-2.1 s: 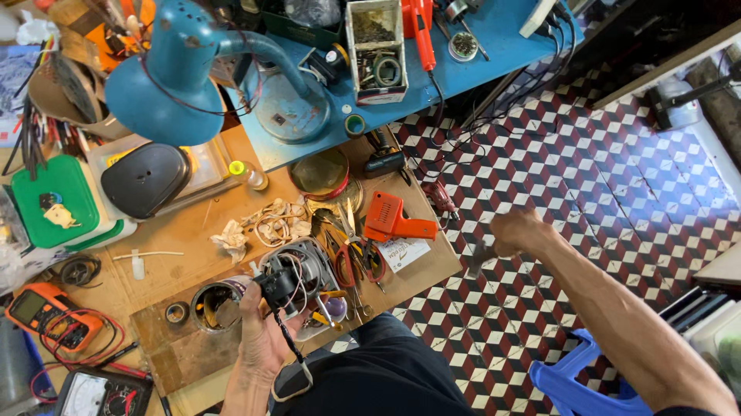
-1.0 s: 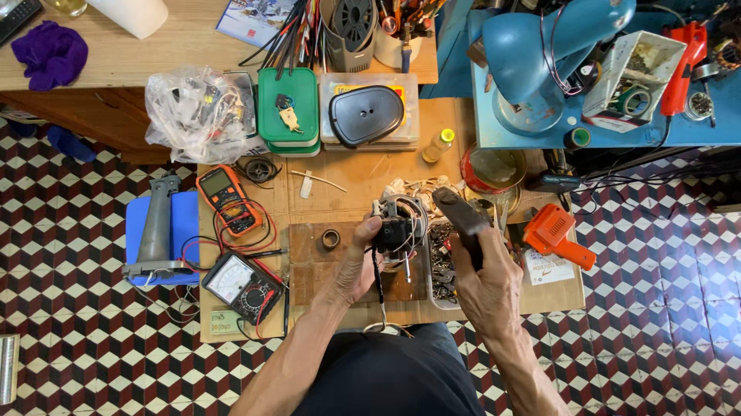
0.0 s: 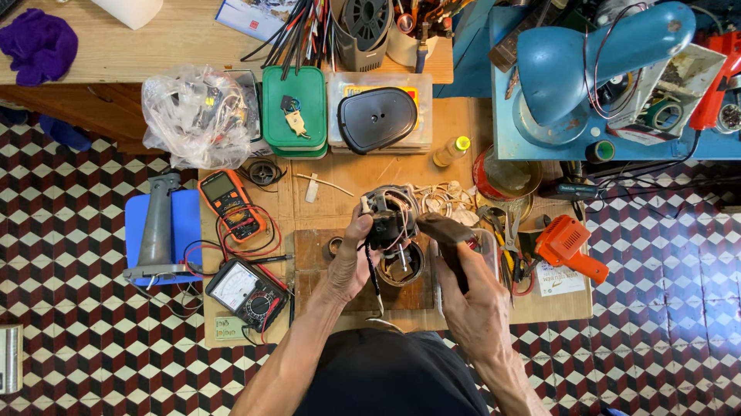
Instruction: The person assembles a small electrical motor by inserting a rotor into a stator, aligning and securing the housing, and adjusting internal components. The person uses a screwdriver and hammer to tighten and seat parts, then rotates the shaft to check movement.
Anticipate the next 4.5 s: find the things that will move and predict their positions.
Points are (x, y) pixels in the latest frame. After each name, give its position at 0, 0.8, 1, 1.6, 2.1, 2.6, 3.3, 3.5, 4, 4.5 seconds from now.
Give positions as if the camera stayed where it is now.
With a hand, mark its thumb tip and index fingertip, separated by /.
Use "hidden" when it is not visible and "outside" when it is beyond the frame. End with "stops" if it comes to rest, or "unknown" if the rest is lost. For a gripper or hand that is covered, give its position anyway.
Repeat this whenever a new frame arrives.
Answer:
small electric fan motor: (390, 218) (402, 221) (406, 222) (413, 228) (411, 235) (406, 234) (409, 209) (399, 203) (395, 206) (390, 205)
hammer with wooden handle: (452, 248) (506, 270) (506, 269) (492, 274) (473, 248) (472, 237) (473, 246) (480, 249) (449, 241) (463, 262)
left hand: (363, 220)/(386, 203) (428, 272)/(385, 198) (431, 277)/(391, 200) (436, 274)/(401, 194) (433, 274)/(403, 204) (431, 260)/(397, 206) (381, 194)/(417, 204) (367, 186)/(410, 195) (361, 193)/(398, 194) (363, 192)/(389, 192)
right hand: (442, 261)/(451, 232) (490, 270)/(497, 260) (490, 271)/(497, 264) (470, 268)/(477, 248) (457, 250)/(459, 228) (461, 246)/(462, 219) (454, 254)/(464, 227) (466, 255)/(477, 231) (445, 253)/(456, 225) (451, 271)/(457, 251)

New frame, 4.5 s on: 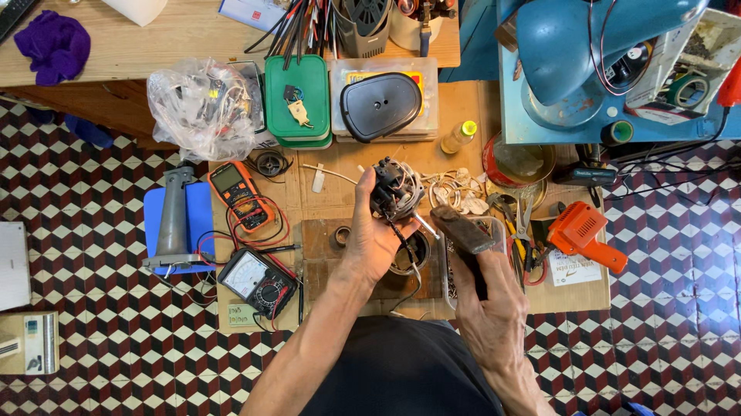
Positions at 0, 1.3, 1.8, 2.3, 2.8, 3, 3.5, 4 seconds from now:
small electric fan motor: (395, 191) (399, 231) (404, 238) (405, 246) (417, 240) (419, 241) (421, 241) (415, 236)
hammer with wooden handle: (469, 250) (454, 241) (445, 251) (453, 259) (474, 245) (491, 256) (467, 244) (451, 248)
left hand: (367, 176)/(396, 177) (424, 260)/(395, 193) (424, 264)/(399, 206) (424, 273)/(402, 209) (436, 287)/(404, 191) (437, 289)/(412, 198) (446, 291)/(409, 199) (438, 297)/(412, 194)
right hand: (456, 259)/(462, 239) (444, 253)/(442, 229) (434, 256)/(429, 224) (438, 261)/(435, 231) (462, 253)/(465, 235) (479, 240)/(471, 242) (455, 233)/(450, 217) (435, 220)/(437, 210)

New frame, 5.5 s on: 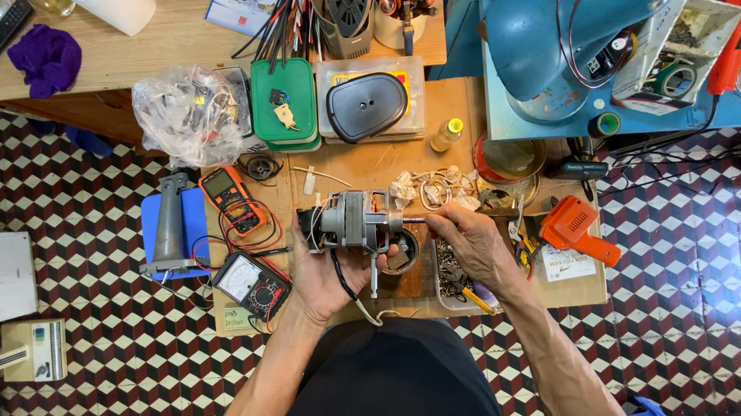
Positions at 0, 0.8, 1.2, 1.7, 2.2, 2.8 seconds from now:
small electric fan motor: (353, 221) (366, 225) (372, 216) (369, 214) (379, 224) (402, 239)
left hand: (292, 210)/(369, 204) (311, 204)/(346, 208) (337, 206)/(368, 209) (373, 223)/(358, 192) (359, 223)/(381, 204) (357, 231)/(381, 218)
right hand: (431, 218)/(428, 220) (452, 215)/(441, 230) (427, 213)/(441, 235) (401, 238)/(413, 239) (367, 260)/(412, 196) (439, 243)/(424, 221)

